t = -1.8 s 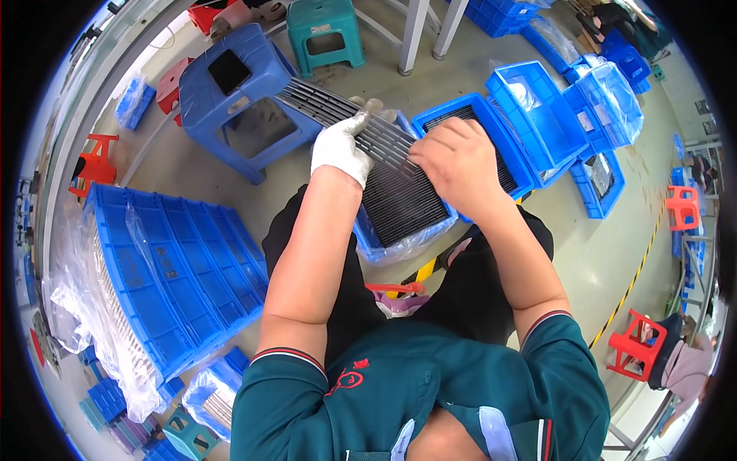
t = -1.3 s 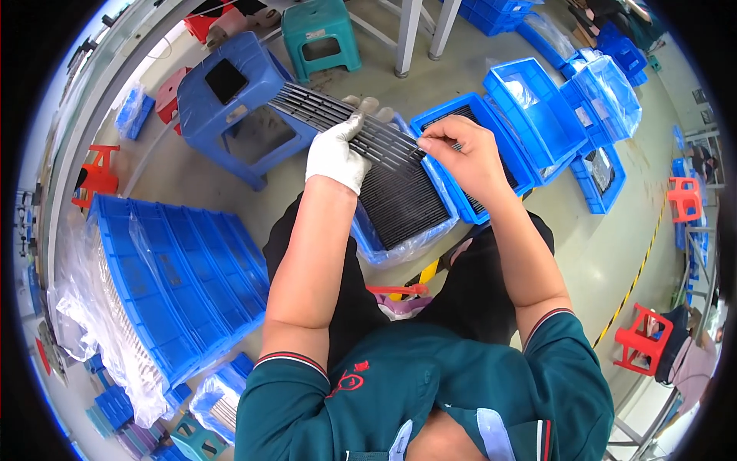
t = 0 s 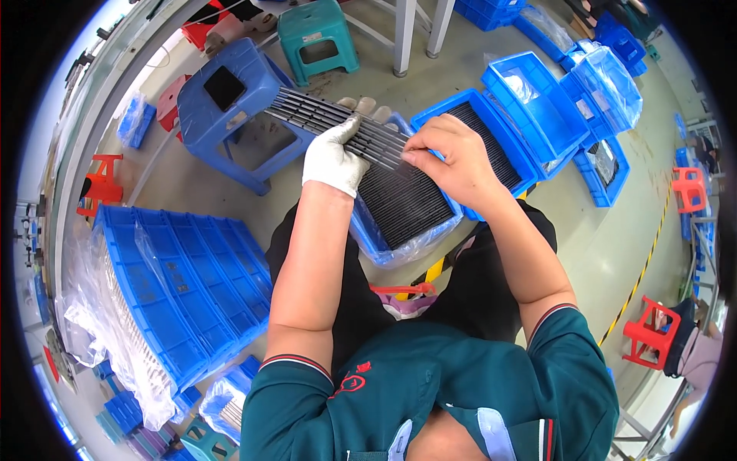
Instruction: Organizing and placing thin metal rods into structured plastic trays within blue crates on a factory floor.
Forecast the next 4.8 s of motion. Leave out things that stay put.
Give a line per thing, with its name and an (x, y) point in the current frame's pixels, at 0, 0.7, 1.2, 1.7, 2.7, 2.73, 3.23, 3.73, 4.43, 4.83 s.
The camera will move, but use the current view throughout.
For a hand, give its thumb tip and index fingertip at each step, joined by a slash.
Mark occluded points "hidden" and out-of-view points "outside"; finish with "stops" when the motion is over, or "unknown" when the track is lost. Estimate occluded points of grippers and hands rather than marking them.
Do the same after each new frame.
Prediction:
bunch of dark metal rods: (340, 129) (343, 133) (340, 134) (348, 134) (412, 225) (413, 222) (370, 161) hidden hidden hidden
small thin metal pin tool: hidden hidden hidden hidden (489, 143) (490, 140) (488, 146) (480, 148) (476, 153) (475, 157)
left hand: (353, 116)/(349, 100) (356, 123)/(352, 109) (353, 124)/(351, 111) (360, 122)/(356, 113) (400, 243)/(400, 240) (399, 241)/(398, 239) (371, 164)/(370, 165) (375, 152)/(369, 141) (375, 146)/(371, 139) (385, 149)/(375, 137)
right hand: (412, 155)/(415, 149) (408, 168)/(409, 161) (404, 174)/(406, 166) (414, 161)/(415, 155) (496, 140)/(499, 134) (496, 140)/(499, 134) (499, 152)/(502, 139) (490, 155)/(492, 140) (485, 160)/(485, 145) (483, 163)/(483, 148)

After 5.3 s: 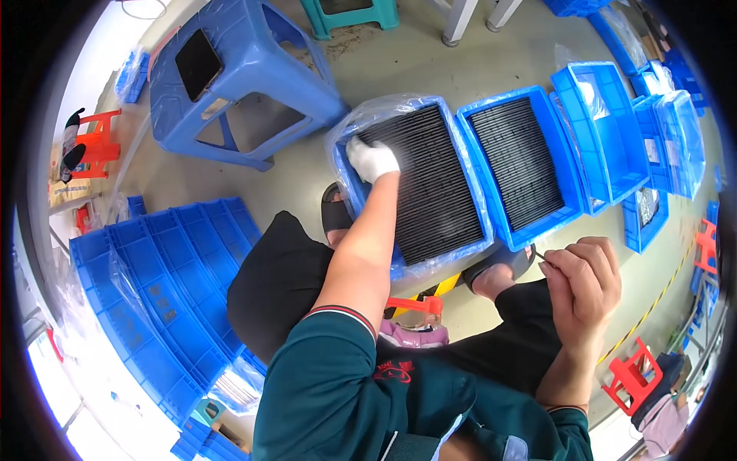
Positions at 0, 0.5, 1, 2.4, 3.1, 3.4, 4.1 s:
bunch of dark metal rods: hidden hidden hidden hidden (513, 173) (523, 221) (442, 226)
small thin metal pin tool: (541, 257) (524, 256) (530, 256) (635, 313) (634, 313) (635, 306) (578, 221)
left hand: (371, 141)/(358, 135) (345, 129)/(345, 128) (348, 131)/(342, 130) (510, 176)/(506, 153) (523, 179)/(521, 180) (528, 218)/(533, 209) (427, 192)/(449, 173)
right hand: (550, 265)/(556, 254) (536, 269)/(544, 254) (537, 271)/(550, 257) (638, 320)/(644, 317) (638, 323)/(646, 317) (638, 313)/(645, 312) (600, 225)/(588, 213)

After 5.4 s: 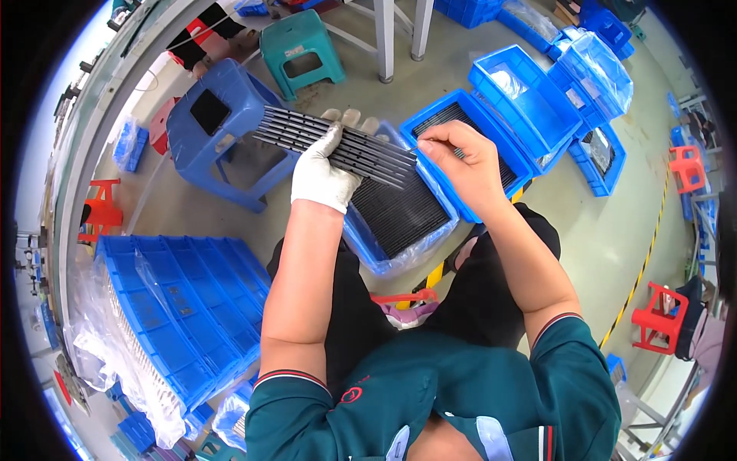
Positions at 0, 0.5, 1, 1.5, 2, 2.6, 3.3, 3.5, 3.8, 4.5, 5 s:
small thin metal pin tool: (416, 148) (409, 152) (408, 157) (406, 161) (405, 159) (404, 158) hidden hidden hidden hidden hidden
right hand: (424, 145)/(425, 138) (418, 152)/(420, 145) (413, 162)/(414, 159) (415, 158)/(417, 154) (412, 164)/(411, 161) (411, 157)/(411, 151) (407, 172)/(411, 165) (406, 175)/(410, 169) (406, 168)/(410, 162) (399, 179)/(400, 173) (395, 177)/(396, 171)

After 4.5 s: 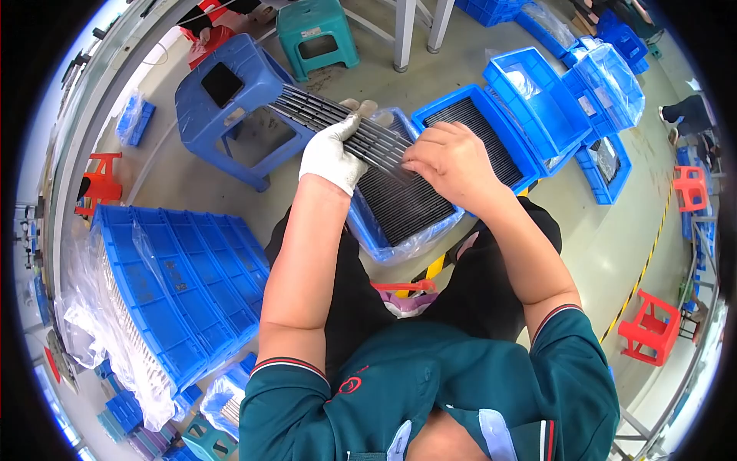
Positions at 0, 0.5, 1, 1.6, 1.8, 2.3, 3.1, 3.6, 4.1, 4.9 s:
bunch of dark metal rods: (343, 130) (342, 130) (342, 131) (338, 130) (336, 129) (334, 130) (326, 126) (330, 130) (358, 140) (367, 178)
small thin metal pin tool: hidden hidden hidden hidden hidden (392, 161) (381, 161) (392, 154) (433, 151) (504, 151)
left hand: (353, 115)/(351, 104) (352, 115)/(351, 104) (353, 117)/(350, 106) (349, 116)/(344, 107) (346, 116)/(344, 107) (345, 114)/(338, 106) (328, 110)/(323, 105) (339, 112)/(334, 105) (369, 134)/(368, 129) (378, 166)/(376, 168)
right hand: (415, 163)/(418, 157) (412, 160)/(414, 154) (411, 160)/(416, 154) (407, 173)/(402, 169) (410, 159)/(411, 154) (402, 157)/(404, 151) (394, 166)/(389, 163) (397, 155)/(399, 150) (431, 132)/(432, 126) (514, 159)/(519, 145)

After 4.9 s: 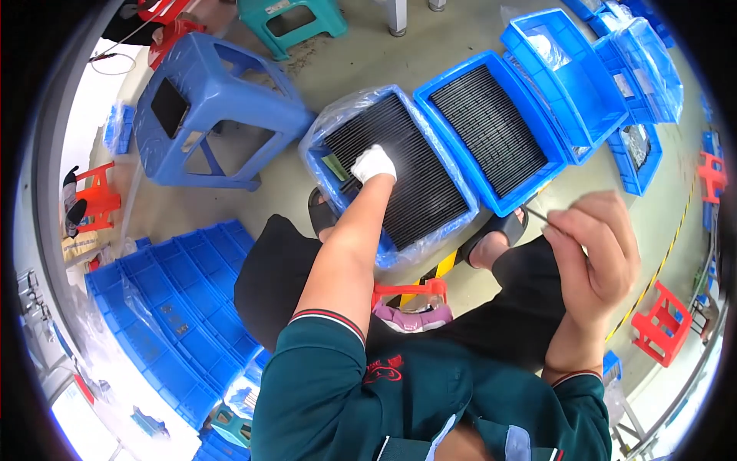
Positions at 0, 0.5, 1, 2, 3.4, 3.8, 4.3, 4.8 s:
small thin metal pin tool: (537, 214) (539, 213) (527, 212) (495, 214) (494, 204) (496, 206) (489, 197) (563, 173)
left hand: (379, 155)/(377, 156) (387, 145)/(378, 129) (385, 146)/(385, 133) (335, 136)/(331, 144) (344, 141)/(327, 146) (404, 138)/(379, 117) (401, 142)/(378, 120) (389, 136)/(376, 117)
right hand: (550, 227)/(562, 213) (544, 229)/(556, 210) (535, 226)/(546, 208) (505, 223)/(511, 206) (494, 218)/(502, 200) (501, 212)/(507, 195) (494, 210)/(500, 190) (578, 184)/(585, 173)

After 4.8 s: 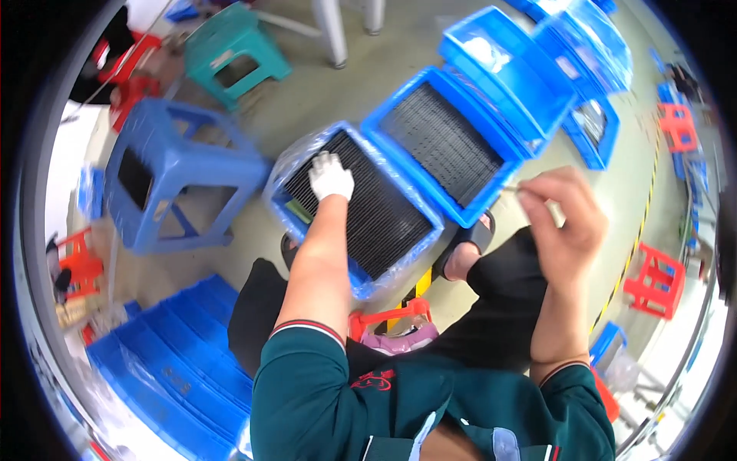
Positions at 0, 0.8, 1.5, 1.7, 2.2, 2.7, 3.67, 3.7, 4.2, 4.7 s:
bunch of dark metal rods: hidden hidden (424, 139) (450, 161) (335, 194) (297, 214) (263, 244) (263, 244) (272, 232) (282, 227)
small thin metal pin tool: (511, 189) (633, 244) (615, 236) (587, 213) (467, 141) (380, 184) (364, 254) (364, 252) (367, 252) (372, 251)
left hand: (346, 169)/(331, 153) (437, 145)/(427, 127) (445, 147)/(448, 148) (452, 152)/(462, 143) (302, 167)/(312, 150) (284, 184)/(289, 160) (256, 217)/(258, 202) (257, 216)/(259, 202) (268, 210)/(269, 188) (278, 207)/(279, 191)
right hand: (528, 195)/(533, 185) (643, 241)/(636, 243) (629, 237)/(627, 231) (620, 232)/(619, 223) (488, 144)/(482, 136) (414, 174)/(405, 162) (378, 251)/(374, 243) (380, 248)/(376, 240) (382, 249)/(379, 240) (385, 246)/(384, 236)

